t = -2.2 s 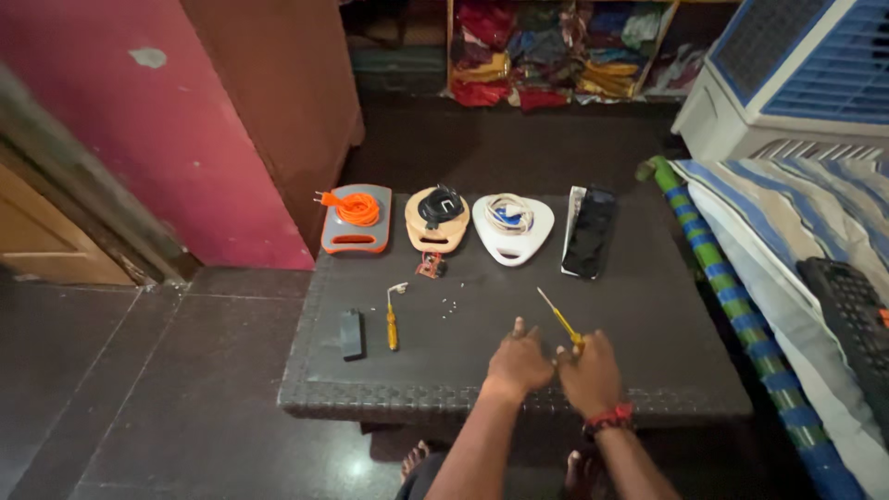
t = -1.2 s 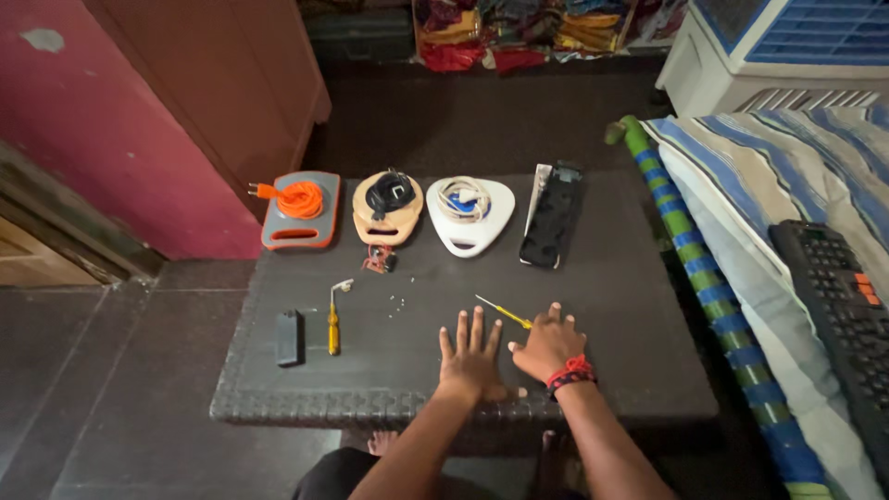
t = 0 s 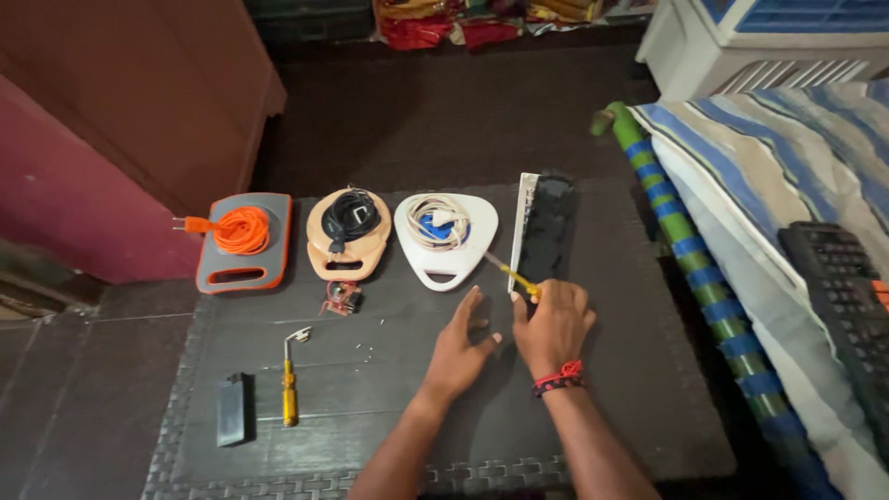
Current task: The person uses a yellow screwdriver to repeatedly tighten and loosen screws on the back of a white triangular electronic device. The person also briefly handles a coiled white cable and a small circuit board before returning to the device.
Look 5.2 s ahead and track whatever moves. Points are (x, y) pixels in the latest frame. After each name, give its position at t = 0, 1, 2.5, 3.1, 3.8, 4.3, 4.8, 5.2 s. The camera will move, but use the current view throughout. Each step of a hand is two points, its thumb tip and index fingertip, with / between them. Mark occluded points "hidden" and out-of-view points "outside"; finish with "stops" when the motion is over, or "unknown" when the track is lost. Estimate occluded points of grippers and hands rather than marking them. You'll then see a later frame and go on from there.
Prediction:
yellow screwdriver: (517, 276) (490, 294) (498, 286) (487, 291) (615, 283) (629, 293) (614, 372) (591, 391)
white triangular extension reel: (446, 239) (446, 239) (464, 298) (467, 301) (534, 268) (532, 296) (516, 381) (495, 429)
coiled white cable: (438, 222) (438, 222) (460, 289) (421, 262) (426, 264) (447, 277) (463, 276) (463, 276)
white LED light panel: (522, 229) (535, 236) (564, 232) stops
black plastic back cover: (547, 231) (606, 254) stops
left hand: (497, 341)/(474, 286) (463, 308)/(452, 279) (466, 331)/(452, 294) (424, 286)/(392, 265) (429, 287)/(411, 278) (454, 315)/(424, 275) (444, 393)/(407, 338) (438, 379)/(393, 333)
right hand: (515, 299)/(536, 297) (507, 313)/(510, 270) (505, 315)/(515, 291) (500, 329)/(507, 300) (585, 298)/(588, 270) (589, 314)/(591, 288) (579, 402)/(575, 388) (563, 439)/(552, 414)

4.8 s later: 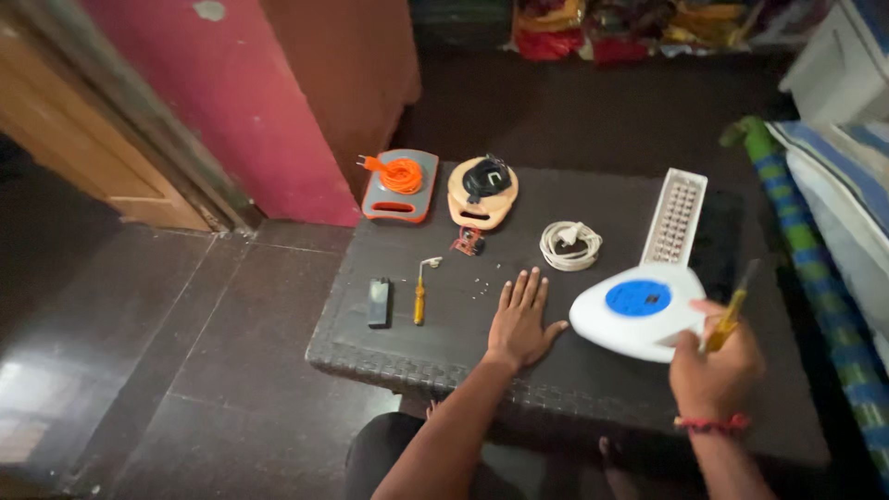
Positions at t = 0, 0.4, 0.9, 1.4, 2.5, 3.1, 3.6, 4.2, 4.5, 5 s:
yellow screwdriver: (733, 308) (704, 334) (712, 309) (695, 322) (634, 321) (646, 296) (657, 290) (636, 276) stops
white triangular extension reel: (640, 311) (609, 355) (628, 320) (637, 330) (596, 343) (612, 337) (635, 320) (649, 315) stops
left hand: (567, 324)/(543, 277) (560, 315)/(529, 274) (526, 306)/(486, 272) (604, 378)/(619, 321) (553, 349)/(536, 326) (571, 339)/(562, 337) (593, 331)/(589, 308) (601, 321)/(594, 317) stops
right hand: (696, 329)/(695, 317) (671, 368)/(664, 348) (685, 339)/(680, 317) (666, 346)/(684, 319) (644, 338)/(647, 329) (646, 287)/(642, 301) (659, 277)/(662, 277) (623, 271)/(642, 263) (620, 268)/(647, 261) (619, 265)/(649, 258)

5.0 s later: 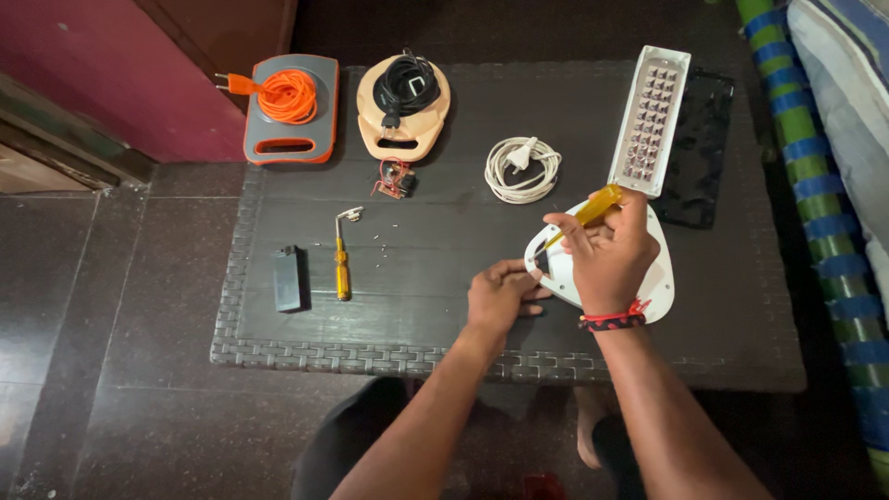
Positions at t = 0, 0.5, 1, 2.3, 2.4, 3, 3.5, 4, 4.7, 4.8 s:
yellow screwdriver: (578, 219) (560, 224) (548, 224) (540, 242) (547, 242) (553, 243) (551, 239) stops
right hand: (554, 209)/(596, 193) (526, 217)/(572, 213) (531, 226)/(541, 216) (551, 228)/(534, 210) (548, 230)/(545, 211) (561, 216)/(557, 199) (558, 215)/(557, 188) (565, 214)/(563, 188) (566, 219)/(553, 197) (550, 223)/(544, 205)

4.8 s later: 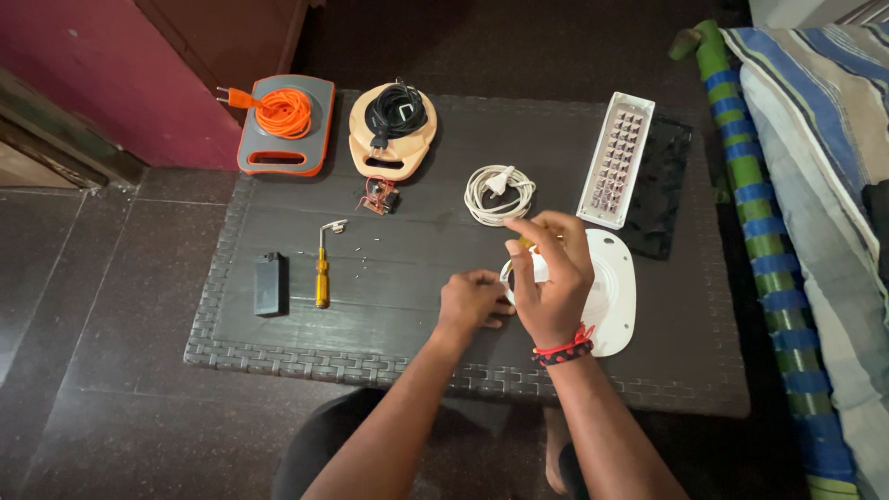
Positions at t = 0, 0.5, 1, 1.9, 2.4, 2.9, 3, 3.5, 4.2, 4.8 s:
yellow screwdriver: (520, 247) (516, 255) (519, 254) (521, 250) (526, 248) (525, 246) (526, 244) (583, 236) (581, 258) (579, 261)
left hand: (502, 285)/(505, 283) (510, 289)/(505, 283) (511, 289)/(506, 283) (509, 290)/(505, 283) (508, 290)/(501, 272) (503, 284)/(498, 266) (501, 283)/(498, 265) (497, 283)/(495, 266) (496, 273)/(497, 274) (500, 286)/(499, 273)
right hand: (516, 236)/(512, 220) (517, 237)/(516, 222) (526, 231)/(524, 212) (523, 231)/(526, 212) (538, 230)/(536, 209) (537, 230)/(534, 202) (535, 233)/(535, 200) (619, 214)/(632, 184) (633, 242)/(632, 221) (624, 247)/(622, 224)

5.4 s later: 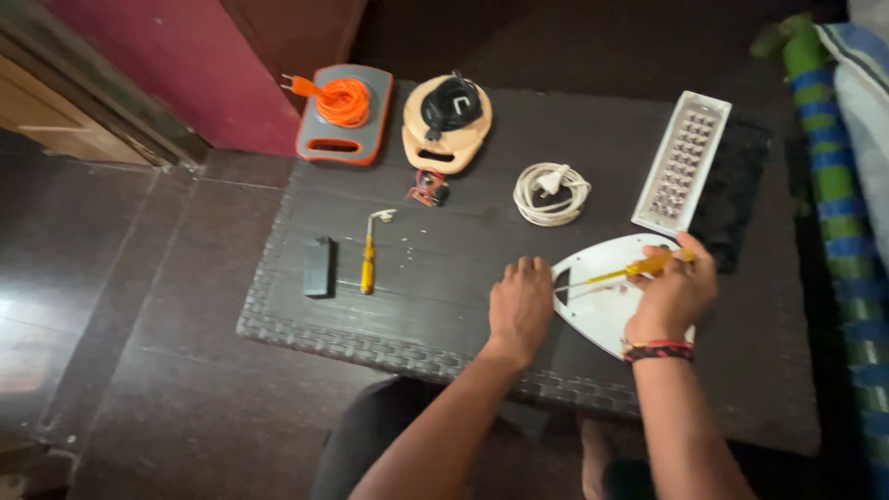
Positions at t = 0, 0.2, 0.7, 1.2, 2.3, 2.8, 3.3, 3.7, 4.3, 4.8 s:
yellow screwdriver: (628, 271) (633, 273) (637, 267) (636, 267) (663, 268) (653, 267) (631, 260) (626, 262) (625, 267) (649, 247)
white triangular extension reel: (618, 294) (618, 294) (618, 294) (618, 294) (619, 292) (607, 300) (595, 290) (584, 301) (586, 300) (600, 289)
left hand: (547, 276)/(539, 275) (522, 252)/(514, 261) (442, 252)/(438, 255) (444, 267)/(441, 256) (569, 295)/(563, 281) (559, 293)/(557, 274) (543, 271)/(543, 257) (548, 264)/(541, 258) (542, 270)/(536, 288) (577, 278)/(565, 254)
right hand: (679, 254)/(679, 235) (682, 257)/(681, 235) (692, 256)/(694, 231) (672, 250)/(693, 233) (705, 230)/(719, 220) (685, 231)/(707, 219) (664, 232)/(684, 216) (650, 247)/(675, 224) (654, 255)/(687, 247) (668, 227)/(714, 207)

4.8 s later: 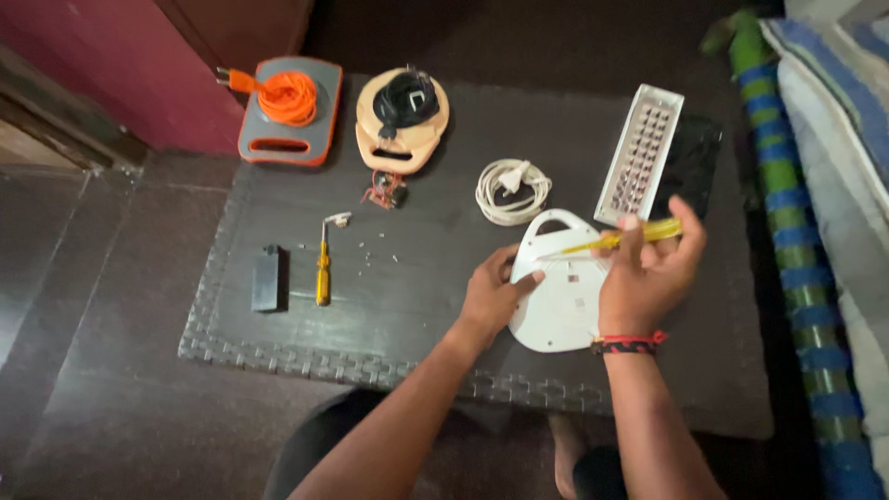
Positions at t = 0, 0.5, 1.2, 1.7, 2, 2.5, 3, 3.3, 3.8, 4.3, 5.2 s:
yellow screwdriver: (611, 240) (590, 234) (567, 240) (542, 246) (527, 250) stops
left hand: (541, 274)/(528, 250) (540, 286)/(522, 247) (539, 281)/(529, 244) (538, 280)/(525, 244) (533, 279)/(516, 249) (531, 278)/(503, 258) (535, 279)/(510, 255) stops
right hand: (629, 220)/(671, 199) (603, 220)/(643, 190) (582, 229)/(602, 195) (547, 235)/(553, 216) (529, 240)/(532, 228) (525, 236)/(527, 220) (532, 241)/(520, 229) (525, 243)/(517, 219) (527, 237)/(538, 217) (547, 231)/(529, 207) (530, 238)/(532, 218)

